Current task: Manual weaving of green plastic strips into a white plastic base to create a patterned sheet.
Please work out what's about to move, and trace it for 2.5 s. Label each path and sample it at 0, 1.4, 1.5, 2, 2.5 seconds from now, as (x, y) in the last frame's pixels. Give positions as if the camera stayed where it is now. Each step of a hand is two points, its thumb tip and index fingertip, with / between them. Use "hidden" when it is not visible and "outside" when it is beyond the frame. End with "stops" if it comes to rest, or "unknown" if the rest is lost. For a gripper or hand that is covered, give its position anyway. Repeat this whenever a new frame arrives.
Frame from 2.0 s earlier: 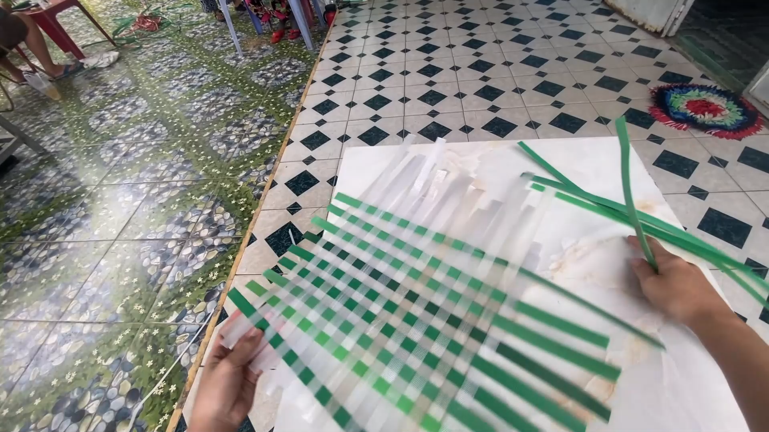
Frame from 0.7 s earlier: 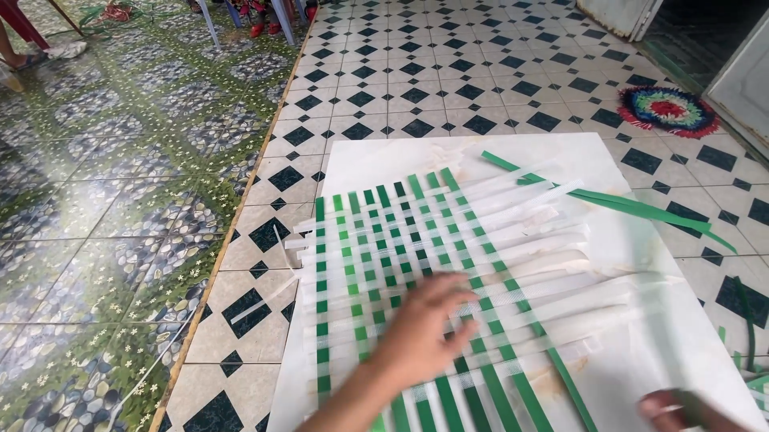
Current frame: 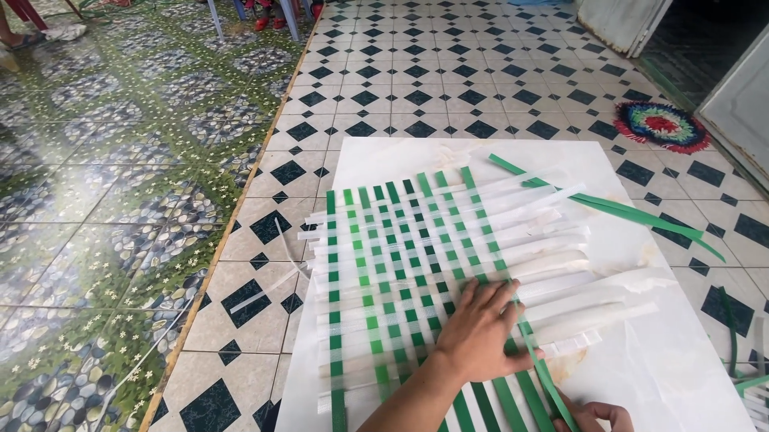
long green plastic strip: (555, 396) (550, 363) (549, 364) (554, 355) (539, 272)
left hand: (541, 358)/(518, 305) (551, 361)/(521, 284) stops
right hand: (563, 422)/(559, 395) (575, 405)/(564, 359) (575, 409)/(564, 361) (595, 380)/(580, 377) (524, 253)/(529, 258)

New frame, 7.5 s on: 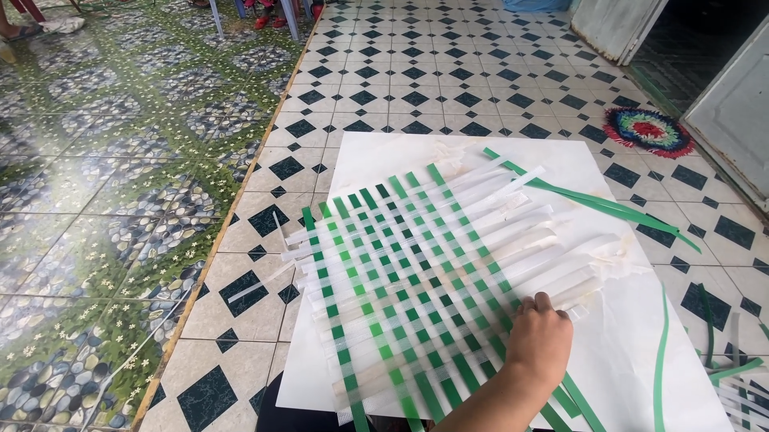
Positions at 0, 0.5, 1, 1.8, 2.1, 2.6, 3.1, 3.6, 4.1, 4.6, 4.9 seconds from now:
long green plastic strip: hidden hidden (728, 390) (623, 295) (615, 297) (599, 297) (563, 326) (582, 313) (569, 315) (606, 300) (610, 295)

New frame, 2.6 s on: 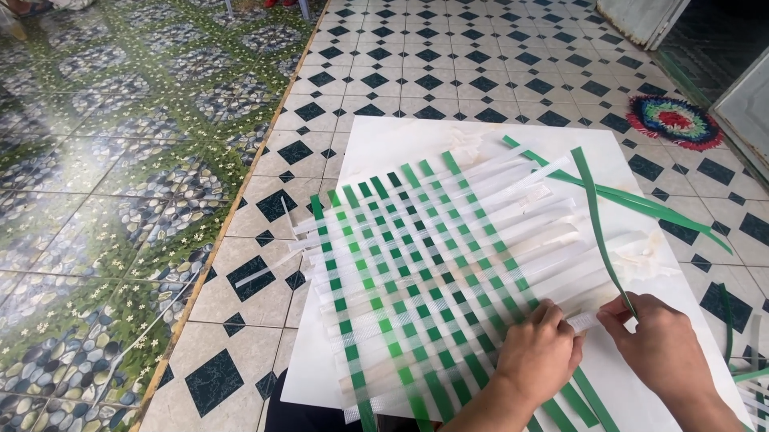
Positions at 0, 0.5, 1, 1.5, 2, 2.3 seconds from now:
long green plastic strip: (624, 298) (585, 326) (607, 314) (591, 316) (630, 301) (634, 295)
left hand: (580, 339)/(560, 333) (570, 345)/(561, 336) (565, 348)/(560, 337) stops
right hand: (607, 317)/(612, 316) (572, 329)/(589, 337) (591, 321)/(603, 334) (568, 323)/(574, 324) (599, 315)/(605, 323) (602, 308)/(610, 318)

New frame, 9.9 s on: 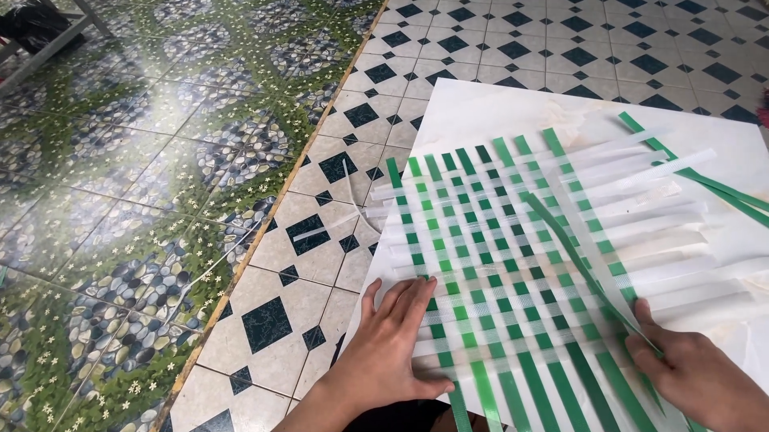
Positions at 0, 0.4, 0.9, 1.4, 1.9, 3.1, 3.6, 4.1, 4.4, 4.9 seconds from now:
green and white woven sheet: (517, 252) (526, 249) (530, 264) (526, 254) (527, 241) stops
long green plastic strip: (631, 326) (644, 312) (682, 336) (698, 309) (652, 296) hidden hidden outside outside outside
translucent white plastic strip: (627, 314) (634, 302) (668, 339) (688, 326) (650, 322) hidden hidden outside outside outside
left hand: (453, 396)/(435, 281) (464, 388)/(445, 283) (442, 415)/(451, 319) (453, 382)/(446, 305) (465, 365)/(448, 280) outside/(600, 383) unknown
right hand: (634, 339)/(632, 307) (632, 314)/(641, 300) (665, 340)/(666, 379) (675, 311)/(667, 345) (634, 294)/(636, 332) unknown

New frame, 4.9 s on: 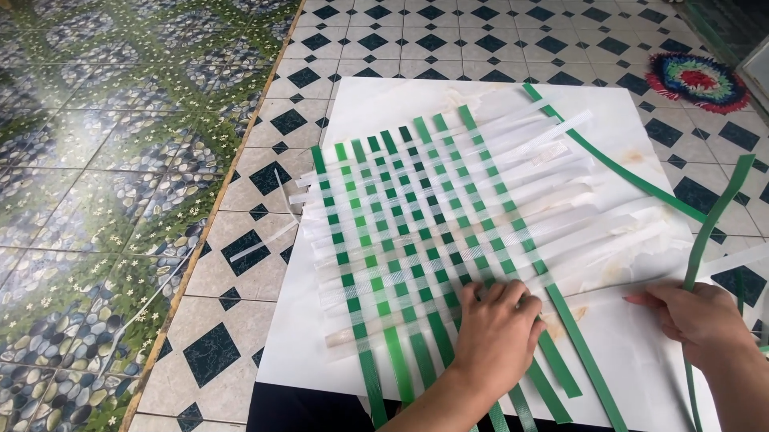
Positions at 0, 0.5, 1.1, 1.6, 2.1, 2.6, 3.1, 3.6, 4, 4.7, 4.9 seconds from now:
green and white woven sheet: (439, 227) (439, 227) (447, 229) (445, 233) (441, 231) (441, 231) (441, 231) (441, 231) (435, 234) (430, 238) (431, 241)
long green plastic strip: (690, 286) (690, 287) (686, 295) (667, 302) (594, 313) (588, 325) (601, 339) (545, 212) (529, 211) (612, 331) (589, 333)
translucent white plastic strip: (673, 281) (677, 281) (677, 282) (630, 289) (615, 293) (615, 293) (669, 351) (637, 292) (637, 292) (637, 292) (611, 273)
left hand: (542, 324)/(533, 311) (531, 318)/(533, 303) (556, 324)/(551, 292) (545, 327)/(530, 316) (541, 328)/(531, 317) (543, 331)/(534, 319) (543, 330)/(533, 325) (540, 331)/(539, 317) (536, 328)/(536, 315) (539, 334)/(525, 315) (541, 336)/(522, 328)
right hand: (653, 293)/(645, 304) (653, 295)/(648, 306) (647, 291)/(625, 302) (619, 290)/(629, 310) (569, 329)/(574, 303) (574, 331)/(565, 291) (586, 351)/(576, 309) (523, 227)/(532, 229) (519, 227)/(518, 227) (576, 346)/(592, 331) (571, 334)/(574, 314)

